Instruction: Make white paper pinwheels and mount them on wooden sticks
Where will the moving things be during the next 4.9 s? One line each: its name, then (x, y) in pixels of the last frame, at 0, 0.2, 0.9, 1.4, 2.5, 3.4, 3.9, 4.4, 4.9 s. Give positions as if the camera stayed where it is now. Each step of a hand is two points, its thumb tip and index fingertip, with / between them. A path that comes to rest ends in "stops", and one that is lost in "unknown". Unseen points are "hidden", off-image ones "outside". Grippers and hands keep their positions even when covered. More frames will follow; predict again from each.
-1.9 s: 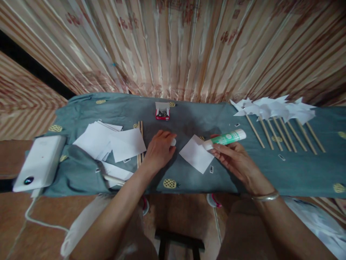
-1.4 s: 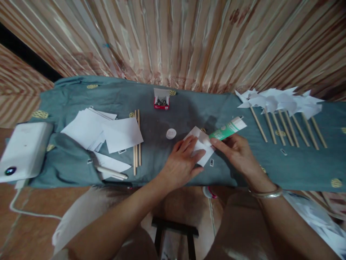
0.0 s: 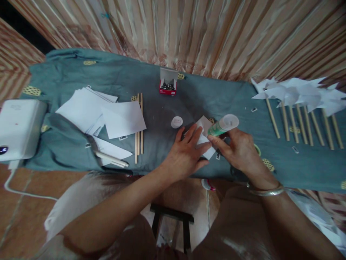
green and white glue stick: (222, 126) (222, 126) (219, 127) (217, 126) (219, 131) (231, 121) (220, 122) stops

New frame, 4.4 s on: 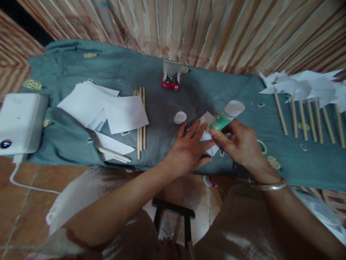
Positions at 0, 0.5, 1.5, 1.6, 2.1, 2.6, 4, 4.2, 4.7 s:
green and white glue stick: (225, 118) (228, 119) (225, 121) (224, 120) (226, 118) (228, 119) (258, 108) (255, 108) (241, 108)
white glue stick cap: (181, 118) (181, 118) (181, 118) (181, 118) (181, 118) (181, 118) (181, 118) (181, 117) (196, 115)
white paper square with diagonal cuts (pinwheel): (208, 134) (208, 134) (207, 134) (207, 134) (207, 134) (207, 134) (222, 130) stops
left hand: (210, 159)/(213, 142) (210, 159)/(213, 142) (210, 160)/(212, 143) (210, 160)/(212, 143) (210, 159)/(214, 143) (210, 159)/(213, 144) (194, 129)/(200, 113) (182, 122)/(188, 111) (202, 121)/(197, 110)
right hand: (210, 131)/(215, 130) (211, 133)/(216, 132) (209, 135)/(213, 134) (209, 134)/(213, 134) (210, 131)/(214, 131) (212, 133)/(216, 133) (255, 104)/(240, 114) (250, 104)/(240, 111) (239, 107)/(232, 110)

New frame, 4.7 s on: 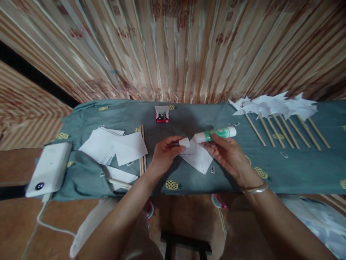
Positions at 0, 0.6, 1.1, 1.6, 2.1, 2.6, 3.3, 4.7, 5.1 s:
green and white glue stick: (215, 134) (211, 137) (206, 141) (190, 143) (173, 139) stops
white glue stick cap: (184, 143) (186, 144) (188, 146) (174, 148) (167, 147) (161, 147) stops
left hand: (188, 148)/(184, 140) (189, 149)/(185, 141) (190, 152)/(185, 143) (183, 150)/(180, 143) (174, 152)/(176, 141) (197, 170)/(198, 166) (199, 170)/(201, 165) stops
right hand: (211, 135)/(209, 136) (206, 140)/(206, 139) (200, 143)/(200, 142) (192, 146)/(192, 147) (211, 155)/(207, 152) (213, 164)/(204, 161) (205, 164)/(204, 166) (205, 164)/(200, 159) (207, 166)/(198, 160)

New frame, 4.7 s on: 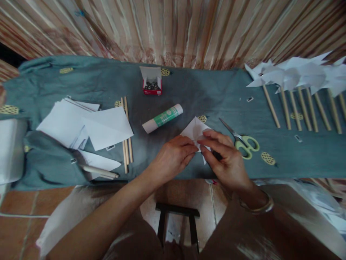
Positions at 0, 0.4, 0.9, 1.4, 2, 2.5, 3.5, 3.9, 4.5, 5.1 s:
left hand: (196, 154)/(199, 153) (196, 153)/(198, 153) (196, 153)/(198, 153) (195, 153)/(197, 152) (196, 161)/(193, 154) (193, 157)/(190, 158) (193, 167)/(201, 159) (195, 168)/(199, 165) (195, 164)/(200, 160) (194, 163)/(199, 159)
right hand: (204, 149)/(197, 143) (205, 151)/(195, 144) (207, 149)/(197, 141) (214, 143)/(208, 126) (216, 145)/(210, 135) (216, 152)/(207, 145) (202, 155)/(200, 156) stops

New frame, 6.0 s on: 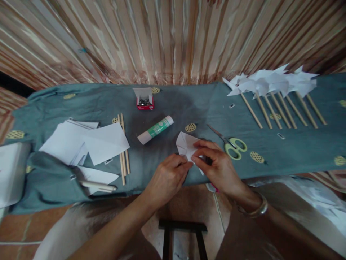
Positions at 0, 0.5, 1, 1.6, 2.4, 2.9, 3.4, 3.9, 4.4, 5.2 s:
left hand: (189, 169)/(193, 166) (188, 168)/(192, 165) (187, 167)/(191, 165) (187, 167)/(191, 166) (187, 167)/(190, 166) (187, 166)/(190, 167) (187, 167)/(191, 166) (187, 167)/(191, 164) (183, 165)/(188, 161) (191, 168)/(189, 164)
right hand: (195, 157)/(193, 160) (195, 158)/(194, 160) (195, 159)/(193, 161) (194, 159)/(192, 161) (194, 159)/(194, 161) (194, 159)/(193, 159) (196, 160)/(187, 154) (194, 162)/(183, 156) (201, 144)/(197, 136) (201, 153)/(197, 148)

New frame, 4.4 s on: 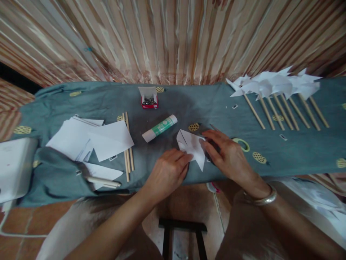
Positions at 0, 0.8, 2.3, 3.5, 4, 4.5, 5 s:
white paper square with diagonal cuts (pinwheel): (193, 148) (189, 148) (191, 156) (189, 155) (190, 154) (192, 153) (189, 153)
left hand: (187, 164)/(192, 159) (194, 166)/(192, 163) (191, 177)/(196, 171) (189, 173)/(195, 168) (191, 171)/(195, 168) (182, 164)/(186, 159) (195, 172)/(193, 167)
right hand: (205, 143)/(200, 136) (204, 151)/(200, 147) (197, 160)/(195, 163) (198, 162)/(190, 159) (201, 165)/(190, 160) (208, 153)/(204, 144) (208, 155)/(205, 147)

